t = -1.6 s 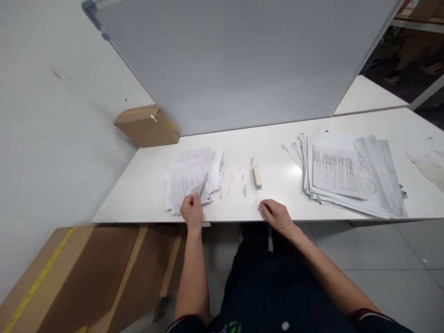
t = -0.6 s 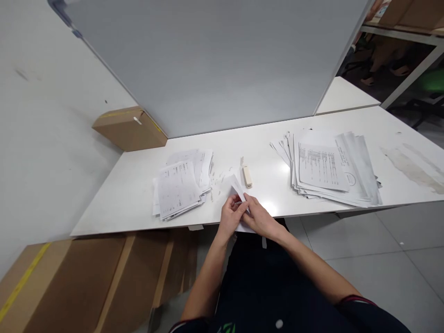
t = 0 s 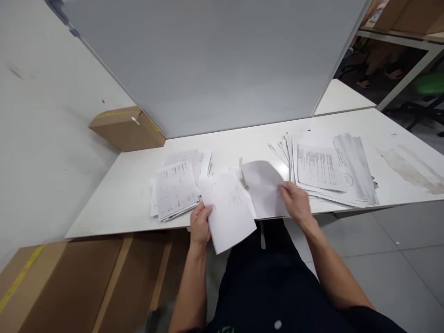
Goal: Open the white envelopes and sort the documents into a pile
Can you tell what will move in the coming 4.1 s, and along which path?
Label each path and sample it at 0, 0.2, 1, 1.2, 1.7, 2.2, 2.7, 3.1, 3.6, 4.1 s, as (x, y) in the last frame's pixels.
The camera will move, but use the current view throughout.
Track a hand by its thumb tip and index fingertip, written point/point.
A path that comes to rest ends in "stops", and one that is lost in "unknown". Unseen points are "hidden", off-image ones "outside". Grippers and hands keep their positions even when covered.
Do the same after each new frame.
set of white sheets with faint print and a blank back: (244, 200) (260, 194) (244, 193) (247, 196) (243, 193) (246, 195) (246, 204) (245, 201) stops
left hand: (214, 206)/(215, 201) (209, 205)/(211, 199) (227, 206)/(229, 205) (226, 203)/(227, 201) (229, 200)/(230, 195) (224, 198)/(219, 189) (238, 206)/(242, 203) (240, 205)/(241, 201) (236, 203)/(240, 201) (235, 205)/(239, 202)
right hand: (279, 188)/(280, 194) (292, 183)/(287, 183) (265, 197)/(260, 184) (266, 195)/(260, 189) (261, 196)/(256, 187) (270, 191)/(265, 190) (271, 195)/(267, 198) (267, 192)/(268, 195) (263, 195)/(268, 194) (264, 196)/(267, 197)

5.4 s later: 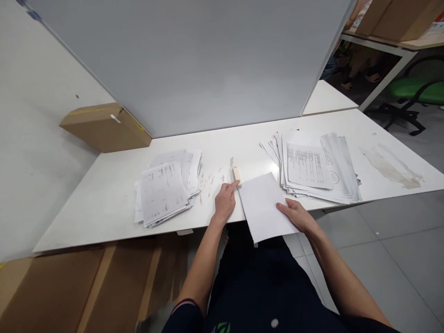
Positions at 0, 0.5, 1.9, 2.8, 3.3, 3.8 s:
set of white sheets with faint print and a blank back: (266, 206) (270, 205) (309, 168) stops
set of white printed forms with a blank back: (163, 191) (163, 191) (163, 191) (159, 189) (218, 199) (217, 201)
left hand: (232, 191)/(238, 180) (230, 192)/(237, 180) (189, 206)/(180, 196) (164, 202)/(163, 203) (233, 216)/(232, 217) (231, 210)/(230, 211)
right hand: (277, 205)/(275, 207) (282, 202)/(280, 204) (238, 208)/(235, 210) (238, 207)/(237, 210) (233, 201)/(225, 201) (230, 210)/(224, 201)

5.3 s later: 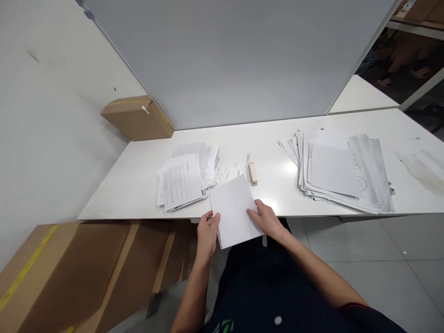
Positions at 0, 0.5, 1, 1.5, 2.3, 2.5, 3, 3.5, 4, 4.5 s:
set of white printed forms with a blank back: (234, 212) (243, 191) (251, 188) (246, 200) (248, 201) (248, 202) (260, 208) (284, 218) (281, 206) (281, 204)
left hand: (220, 214)/(216, 213) (224, 210)/(223, 205) (231, 194)/(232, 187) (231, 194)/(230, 191) (240, 208)/(242, 200) (241, 207)/(244, 202) (239, 204)/(240, 205) (246, 187)/(246, 193) (246, 188)/(247, 177) (244, 190)/(254, 178)
right hand: (250, 209)/(251, 209) (263, 195)/(254, 188) (262, 189)/(258, 186) (259, 194)/(255, 193) (286, 192)/(278, 197) (286, 192)/(275, 196) (282, 201)/(284, 207) (299, 214)/(294, 219) (295, 204)/(291, 208) (294, 202)/(291, 208)

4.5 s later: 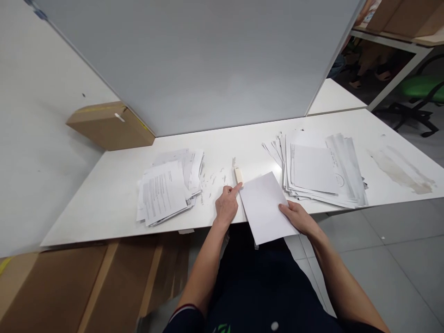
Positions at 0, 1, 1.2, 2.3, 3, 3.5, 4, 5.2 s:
set of white printed forms with a blank back: (267, 207) (308, 163) stops
set of white sheets with paragraphs of text: (164, 192) (164, 192) (164, 192) (232, 225) (236, 218) (237, 218) (236, 218) (227, 221)
left hand: (231, 197)/(239, 184) (189, 208)/(179, 203) (187, 206)/(173, 200) (188, 232)/(193, 236) (220, 227)/(218, 218) (233, 219)/(232, 205) (227, 217)/(234, 205) (212, 218)/(218, 211)
right hand: (279, 205)/(277, 211) (279, 193)/(278, 189) (251, 205)/(248, 204) (247, 210)/(242, 203) (241, 220)/(241, 223) (240, 217)/(234, 218) (237, 219)/(234, 219) (247, 219)/(247, 228)

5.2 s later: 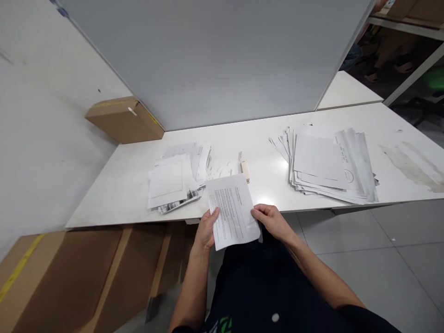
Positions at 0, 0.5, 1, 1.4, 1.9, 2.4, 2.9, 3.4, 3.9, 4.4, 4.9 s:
set of white sheets with paragraphs of text: (232, 211) (238, 211) (235, 196) (242, 187) (244, 180) (244, 192) (242, 195) (244, 195) (274, 217) (270, 202) (270, 201)
left hand: (219, 207)/(224, 202) (224, 204)/(211, 195) (208, 203)/(206, 196) (226, 192)/(218, 176) (231, 194)/(217, 177) (223, 195)/(201, 173) (234, 200)/(235, 193) (231, 195)/(236, 192) (236, 190)/(237, 194) (239, 186)/(243, 174) (237, 190)/(245, 177)
right hand: (252, 209)/(252, 219) (249, 207)/(258, 214) (261, 195)/(255, 194) (259, 190)/(257, 182) (254, 194)/(252, 183) (272, 185)/(263, 185) (267, 185)/(265, 189) (269, 191)/(271, 196) (288, 208)/(294, 217) (285, 196)/(294, 204) (285, 196)/(293, 203)

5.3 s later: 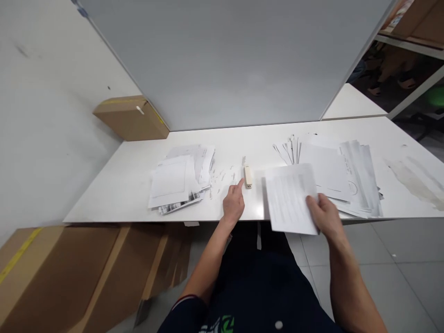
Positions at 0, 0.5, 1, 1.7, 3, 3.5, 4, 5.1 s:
set of white sheets with paragraphs of text: (291, 198) (328, 173) stops
set of white sheets with lines of large characters: (169, 182) (169, 182) (169, 182) (174, 176) (246, 216) (248, 220) (245, 217) (245, 216)
left hand: (240, 192)/(243, 179) (187, 199)/(175, 195) (189, 198)/(181, 191) (170, 193)/(172, 191) (222, 212)/(236, 203) (227, 212)/(233, 206) (236, 218)/(223, 205) (230, 209)/(227, 199)
right hand: (307, 198)/(309, 203) (352, 176)/(365, 169) (290, 192)/(291, 183) (277, 205)/(275, 196) (260, 212)/(254, 203) (263, 213)/(257, 203) (260, 215)/(255, 204) (274, 202)/(269, 206)

